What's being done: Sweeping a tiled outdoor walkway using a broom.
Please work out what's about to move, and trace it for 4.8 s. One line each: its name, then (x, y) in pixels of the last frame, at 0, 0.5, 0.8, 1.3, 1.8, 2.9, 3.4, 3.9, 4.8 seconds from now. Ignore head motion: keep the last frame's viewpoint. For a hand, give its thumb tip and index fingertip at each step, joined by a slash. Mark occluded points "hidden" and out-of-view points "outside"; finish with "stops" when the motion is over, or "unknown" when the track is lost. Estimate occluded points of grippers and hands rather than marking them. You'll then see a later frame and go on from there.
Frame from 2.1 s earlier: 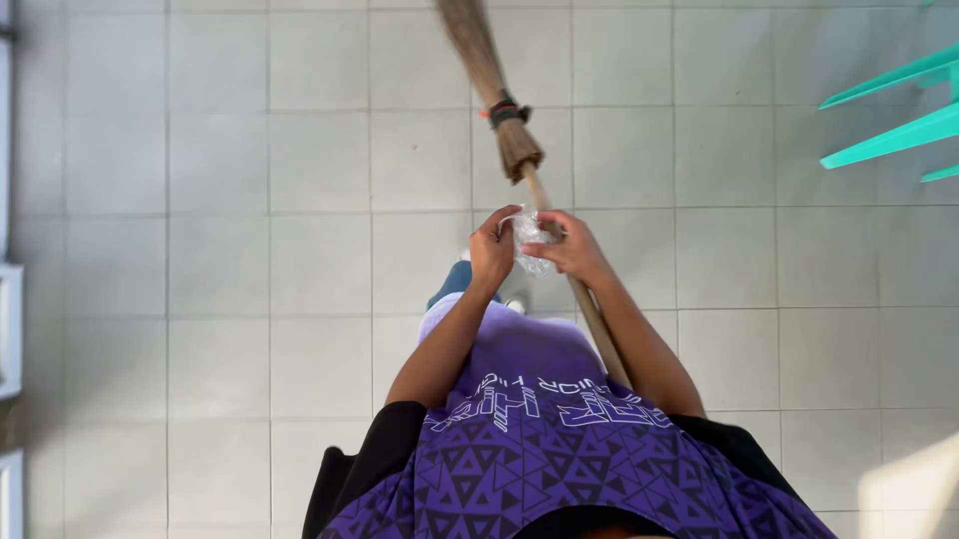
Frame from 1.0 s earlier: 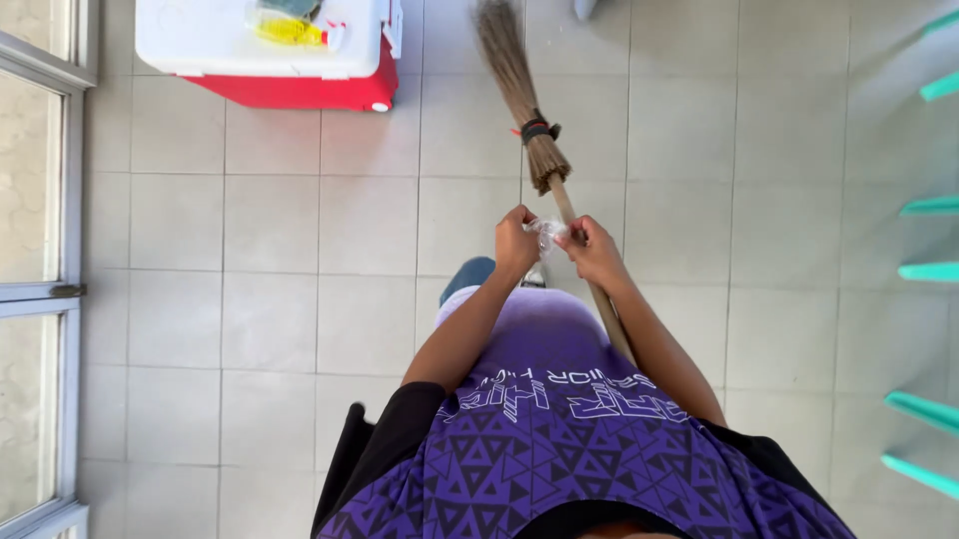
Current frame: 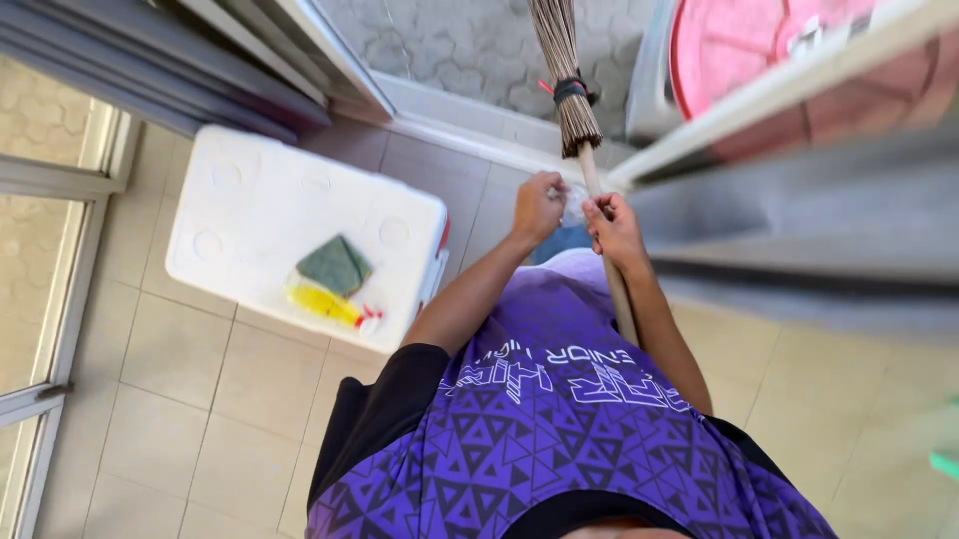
stick broom with wooden handle: (587, 162) outside outside outside outside outside outside outside outside
crumpled clear plastic wrapper: (571, 201) (577, 110) (518, 27) outside outside outside stops
left hand: (560, 198)/(564, 193) (570, 37)/(575, 21) outside outside outside outside outside outside outside
right hand: (587, 201)/(592, 203) (589, 31)/(590, 34) outside outside outside outside outside outside outside

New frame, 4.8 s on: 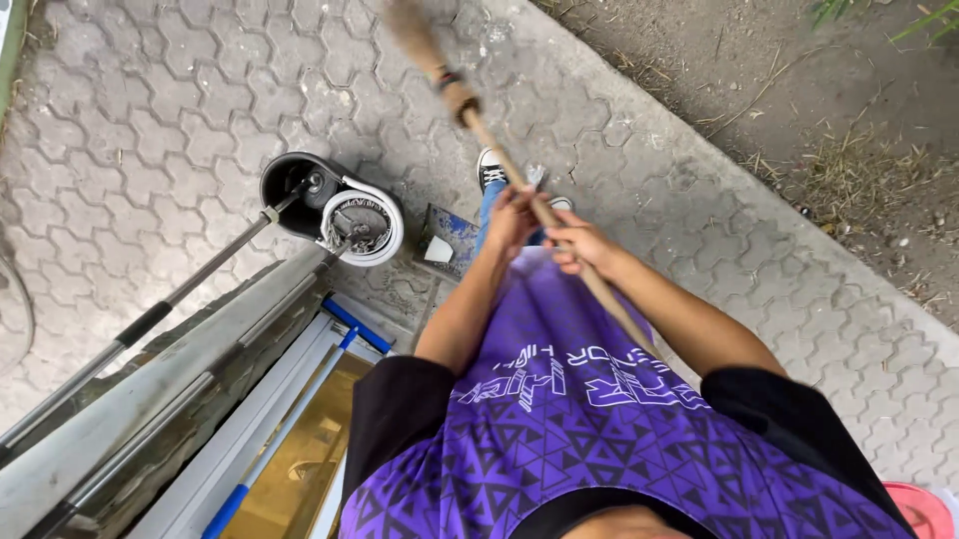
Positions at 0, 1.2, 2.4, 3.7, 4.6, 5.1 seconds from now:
stick broom with wooden handle: (501, 156) (477, 141) (536, 205) (579, 172) (676, 158) outside
left hand: (530, 186)/(521, 180) (509, 179)/(504, 174) (557, 239)/(544, 233) (602, 207)/(587, 188) (677, 201)/(665, 194) (529, 21)/outside
right hand: (549, 229)/(546, 212) (537, 229)/(539, 216) (604, 287)/(601, 267) (636, 279)/(635, 256) (697, 300)/(698, 270) (556, 74)/(545, 72)

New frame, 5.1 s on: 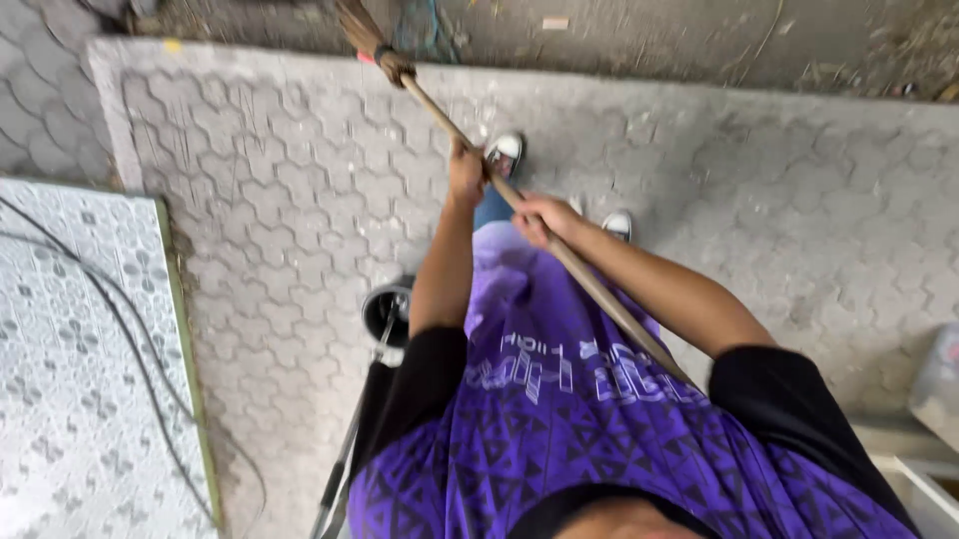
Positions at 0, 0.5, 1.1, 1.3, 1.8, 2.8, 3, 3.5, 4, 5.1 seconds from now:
stick broom with wooden handle: (447, 124) (527, 125) (554, 161) (602, 176) (479, 97) (617, 171) (634, 242) (517, 346) (561, 224) (349, 264)
left hand: (485, 159)/(465, 146) (559, 176)/(546, 153) (565, 200)/(562, 190) (593, 222)/(584, 202) (487, 133)/(485, 127) (583, 210)/(575, 210) (597, 260)/(592, 263) (475, 339)/(486, 326) (508, 227)/(505, 211) (314, 257)/(335, 243)
right hand: (520, 214)/(511, 214) (551, 233)/(555, 218) (562, 260)/(573, 244) (581, 294)/(597, 275) (484, 189)/(494, 170) (537, 260)/(552, 254) (556, 292)/(557, 274) (448, 339)/(464, 348) (440, 211)/(453, 214) (230, 264)/(256, 259)

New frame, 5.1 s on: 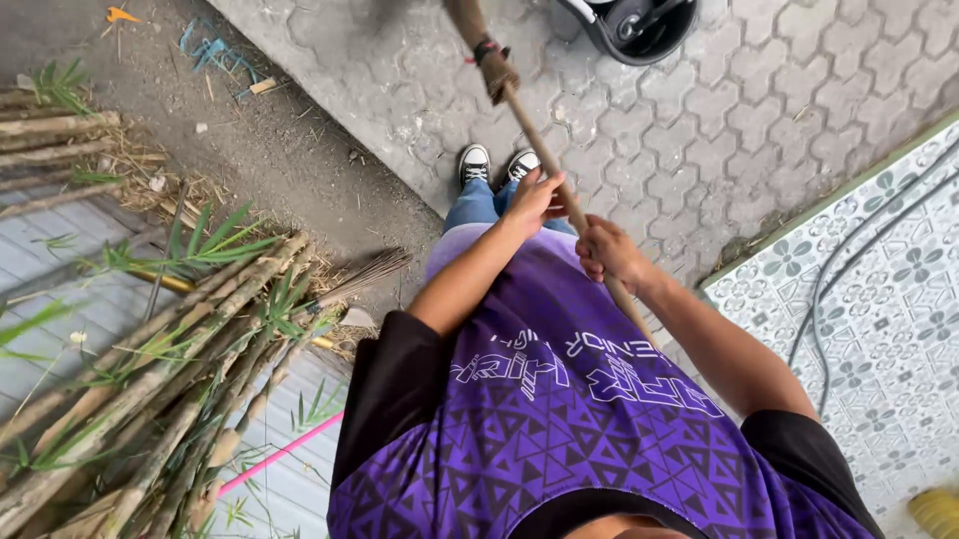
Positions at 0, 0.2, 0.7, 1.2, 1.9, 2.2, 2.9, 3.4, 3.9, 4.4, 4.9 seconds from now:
stick broom with wooden handle: (532, 138) (479, 153) (544, 100) (592, 67) (548, 212) (588, 159) (535, 53) (402, 42) outside outside outside
left hand: (562, 169)/(545, 163) (516, 177)/(507, 173) (567, 138)/(554, 129) (612, 103)/(587, 91) (588, 213)/(592, 215) (624, 168)/(615, 166) (568, 70)/(544, 78) (459, 56)/(448, 63) outside/(436, 26) outside outside
right hand: (586, 229)/(579, 213) (546, 232)/(542, 218) (581, 197)/(582, 179) (631, 151)/(625, 135) (650, 256)/(630, 243) (686, 228)/(668, 201) (618, 146)/(611, 112) (502, 117)/(494, 91) (485, 27)/(472, 23) outside outside

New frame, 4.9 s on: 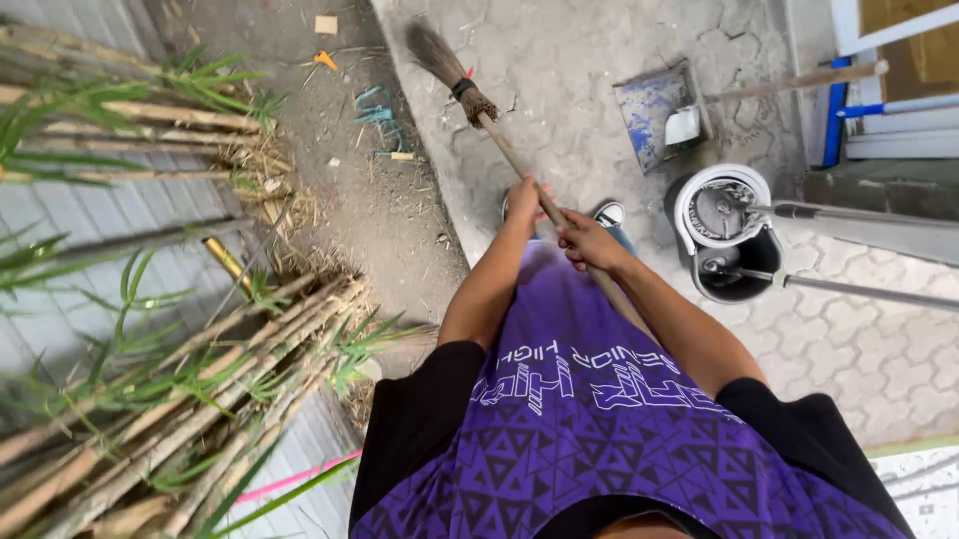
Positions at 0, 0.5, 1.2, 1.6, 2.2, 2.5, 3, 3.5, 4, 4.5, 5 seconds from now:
stick broom with wooden handle: (511, 156) (744, 68) (729, 28) (693, 28) (472, 69) (486, 7) (416, 41) outside outside outside outside
left hand: (531, 176)/(533, 183) (646, 125)/(629, 133) (702, 71)/(688, 94) (680, 65)/(679, 89) (515, 107)/(512, 104) (521, 65)/(527, 76) (467, 78)/(466, 87) outside outside outside outside
right hand: (560, 230)/(561, 207) (731, 143)/(742, 127) (725, 116)/(735, 98) (704, 119)/(714, 103) (516, 157)/(520, 123) (522, 124)/(526, 75) (468, 99)/(471, 88) (574, 2)/outside (556, 8)/outside outside outside

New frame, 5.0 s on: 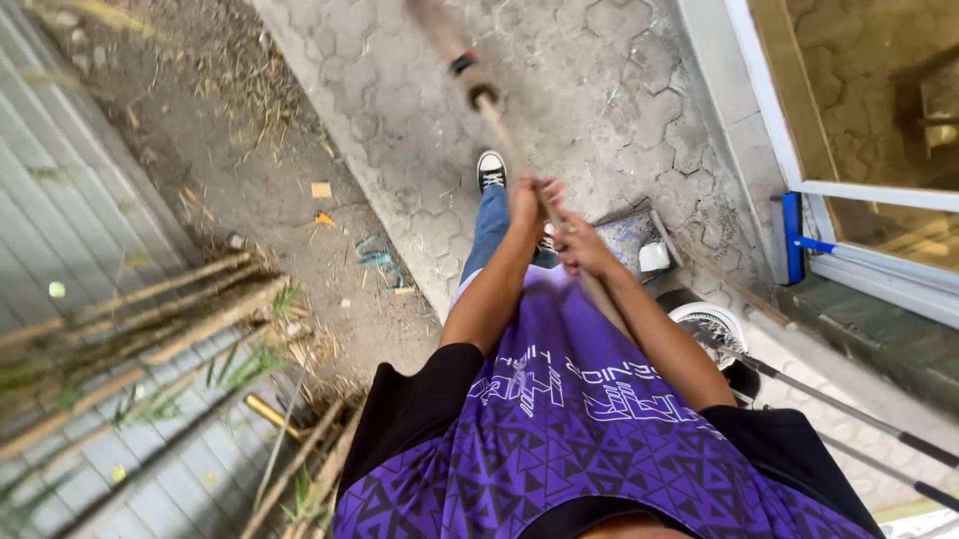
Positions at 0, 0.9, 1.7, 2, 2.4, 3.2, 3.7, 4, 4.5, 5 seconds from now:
stick broom with wooden handle: (509, 147) (466, 52) outside outside outside outside outside outside (421, 71) outside
left hand: (529, 180)/(541, 180) (482, 91)/(495, 101) outside outside outside outside outside outside/(577, 3) (443, 116)/(456, 125) (578, 31)/(581, 35)
right hand: (552, 232)/(557, 208) (517, 153)/(524, 121) outside (702, 0)/outside outside outside outside outside (483, 120)/(481, 100) (568, 67)/(569, 46)

